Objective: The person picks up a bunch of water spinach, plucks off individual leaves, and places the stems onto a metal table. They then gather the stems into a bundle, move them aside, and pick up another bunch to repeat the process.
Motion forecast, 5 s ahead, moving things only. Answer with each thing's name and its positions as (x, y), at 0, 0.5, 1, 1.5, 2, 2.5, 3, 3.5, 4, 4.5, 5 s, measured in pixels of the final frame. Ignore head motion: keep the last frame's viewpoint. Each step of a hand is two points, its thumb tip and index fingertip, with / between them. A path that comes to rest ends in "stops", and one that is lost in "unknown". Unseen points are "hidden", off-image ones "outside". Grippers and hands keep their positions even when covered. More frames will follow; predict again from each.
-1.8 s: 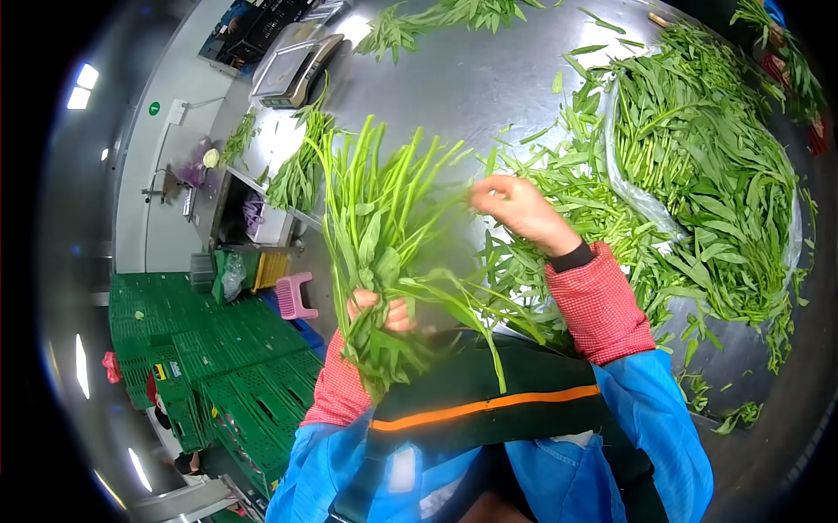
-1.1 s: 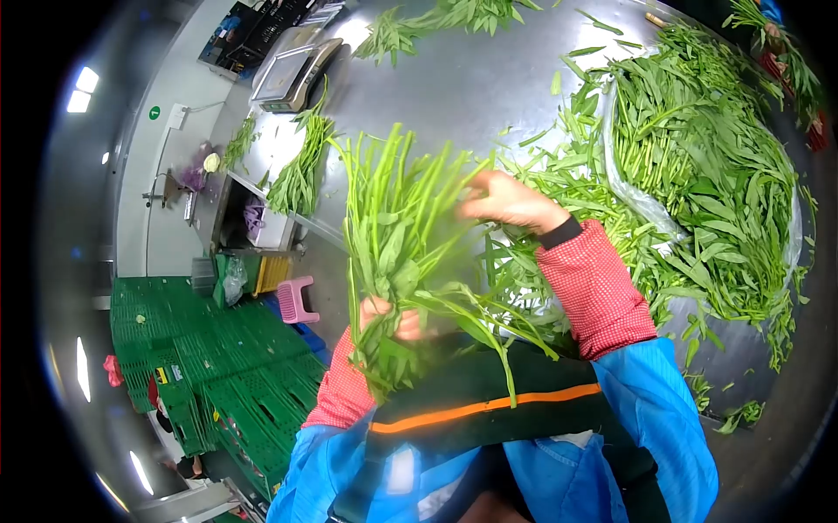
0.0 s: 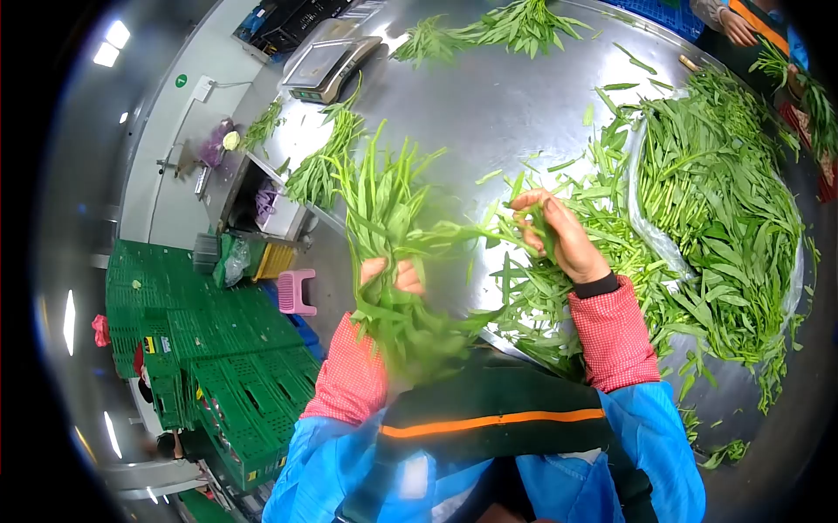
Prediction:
bunch of water spinach: (392, 251) (396, 249) (398, 249) (406, 253) (403, 251) (413, 247) (434, 249) (404, 243) (512, 268) (530, 273) (526, 277)
left hand: (379, 259)/(395, 264) (388, 254)/(402, 261) (390, 253)/(397, 265) (403, 257)/(411, 267) (400, 249)/(405, 264) (404, 260)/(425, 264) (431, 269)/(441, 268) (390, 244)/(416, 251) (477, 309)/(479, 257) (500, 324)/(498, 255) (515, 290)/(484, 209)
right hand: (539, 203)/(517, 199) (509, 218)/(510, 211) (560, 235)/(569, 185) (521, 221)/(523, 217) (590, 203)/(576, 220) (558, 207)/(544, 220) (509, 235)/(505, 241) (525, 291)/(526, 252) (555, 216)/(503, 209) (575, 198)/(542, 187) (564, 199)/(542, 206)

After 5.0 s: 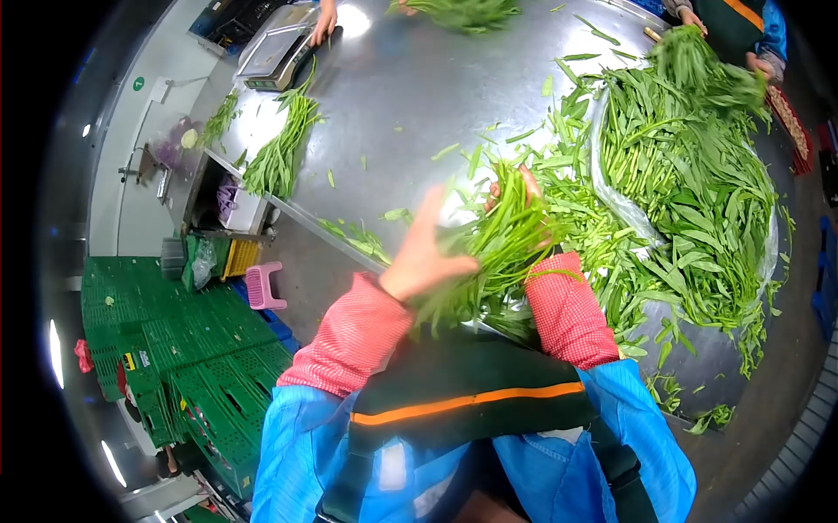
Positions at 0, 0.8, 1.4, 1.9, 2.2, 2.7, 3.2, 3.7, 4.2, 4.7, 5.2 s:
bunch of water spinach: (487, 251) (476, 238) (579, 131) (532, 156) (453, 136) (393, 158) (397, 166) (401, 196) (381, 216) (389, 225) (396, 243)
left hand: (476, 265)/(439, 183) (483, 249)/(474, 220) (424, 224)/(426, 214) (477, 224)/(462, 143) (462, 215)/(420, 98) (370, 153)/(383, 124) (379, 158)/(393, 131) (385, 230)/(402, 204) (376, 259)/(398, 223) (385, 276)/(409, 241) (393, 294)/(416, 260)
right hand: (524, 169)/(500, 177) (445, 230)/(467, 153) (588, 79)/(590, 12) (579, 62)/(608, 2) (423, 121)/(416, 48) (507, 103)/(537, 87) (396, 169)/(400, 157) (425, 166)/(453, 113) (426, 189)/(427, 181) (441, 182)/(438, 180) (552, 133)/(542, 158)

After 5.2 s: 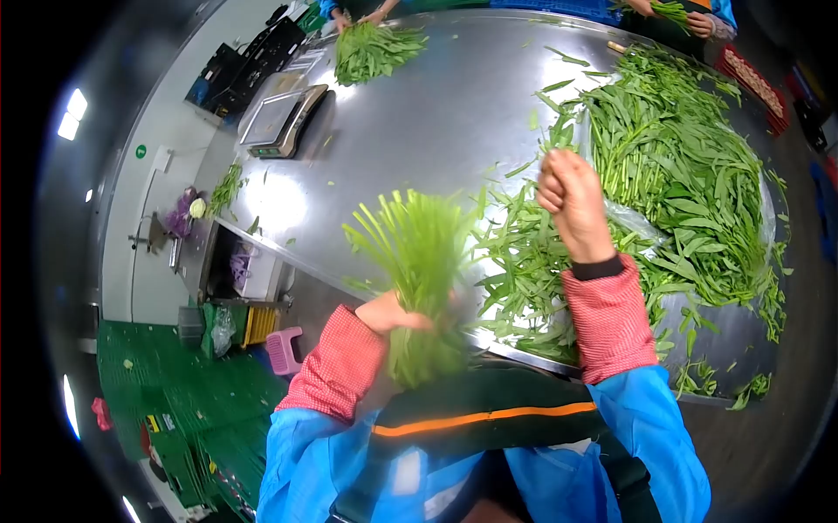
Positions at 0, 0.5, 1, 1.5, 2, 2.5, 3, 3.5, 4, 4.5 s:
bunch of water spinach: (423, 285) (406, 265) (357, 202) (331, 151) (343, 162) stops
left hand: (431, 327)/(447, 294) (416, 298)/(431, 264) (330, 203)/(333, 186) (324, 154)/(322, 130) (360, 180)/(353, 151) (359, 190)/(355, 167) (358, 189)/(355, 165) (364, 204)/(356, 200) (388, 252)/(387, 223) (516, 302)/(517, 293)
right hand: (548, 158)/(544, 181) (552, 167)/(549, 191) (442, 139)/(446, 139) (393, 189)/(394, 193) (379, 180)/(381, 182) (361, 145)/(362, 144) (371, 125)/(371, 124) (356, 159)/(362, 161) (420, 234)/(424, 230) (581, 268)/(590, 257)

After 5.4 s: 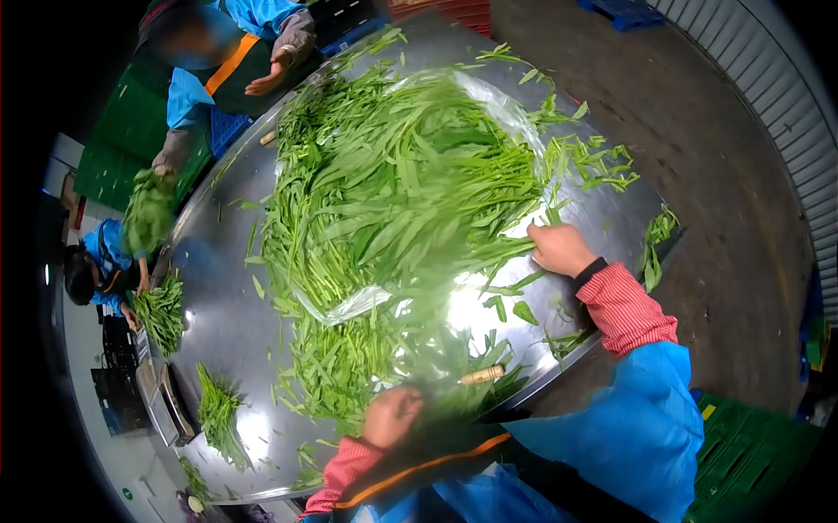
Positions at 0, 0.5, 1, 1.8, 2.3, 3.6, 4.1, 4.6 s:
bunch of water spinach: (458, 216) (443, 206) (444, 213) (462, 250) (447, 315) (342, 365) (331, 374) (312, 399)
curved knife with wooden handle: (463, 379) (463, 379) (463, 379) (463, 379) hidden (414, 390) (431, 390) (451, 388)
left hand: (419, 404)/(414, 396) (414, 403)/(411, 395) (418, 399)/(413, 392) (425, 410)/(420, 402) (408, 426)/(411, 407) (356, 374)/(345, 361) (357, 376)/(343, 363) (274, 377)/(273, 357)
right hand: (539, 247)/(538, 240) (514, 185)/(495, 154) (513, 216)/(507, 174) (521, 286)/(508, 281) (462, 357)/(438, 361) (413, 394)/(410, 377) (394, 369)/(392, 364) (439, 381)/(439, 350)

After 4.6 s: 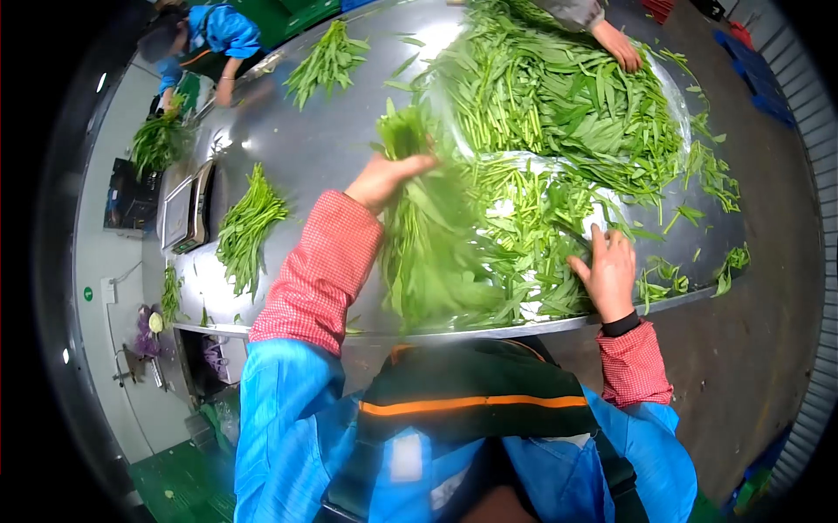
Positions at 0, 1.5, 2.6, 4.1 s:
bunch of water spinach: (422, 222) (443, 200) (367, 245) (362, 261)
left hand: (431, 163)/(434, 147) (464, 266)/(407, 218) (319, 272)/(325, 231) (351, 287)/(335, 241)
right hand: (577, 256)/(596, 225) (441, 216)/(428, 214) (434, 209)/(446, 192) (416, 232)/(411, 194)

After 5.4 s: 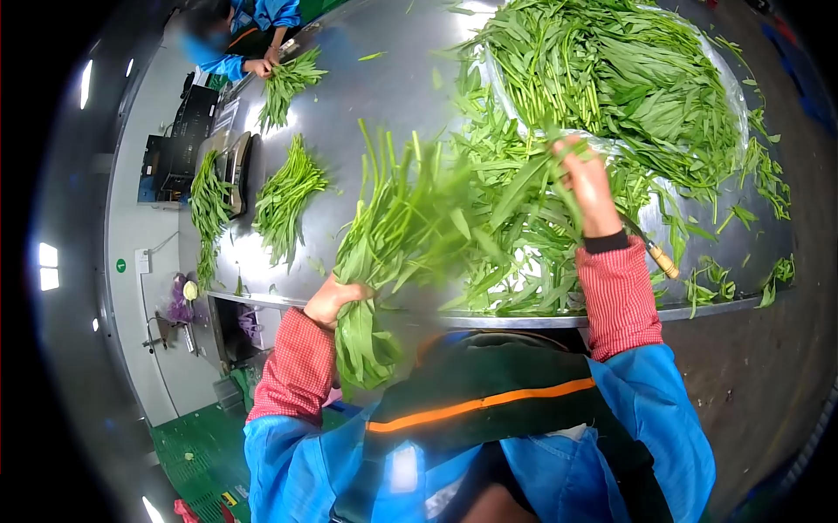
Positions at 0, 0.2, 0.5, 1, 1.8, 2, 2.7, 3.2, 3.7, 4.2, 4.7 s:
bunch of water spinach: (386, 248) (380, 248) (365, 252) (357, 256) (349, 251) (347, 254) (342, 261) (341, 257) (351, 249) (389, 234) (407, 243)
left hand: (369, 295)/(377, 260) (365, 294)/(375, 265) (352, 303)/(368, 271) (344, 306)/(363, 273) (340, 297)/(355, 266) (342, 301)/(356, 270) (336, 317)/(352, 287) (332, 307)/(351, 276) (348, 289)/(367, 266) (388, 275)/(393, 239) (396, 287)/(402, 248)
right hand: (544, 147)/(546, 143) (458, 209)/(469, 172) (538, 149)/(532, 138) (515, 155)/(507, 155) (474, 211)/(465, 191) (496, 178)/(492, 168) (508, 180)/(507, 185) (508, 192)/(506, 198) (511, 184)/(511, 196) (445, 199)/(451, 190) (462, 197)/(470, 186)

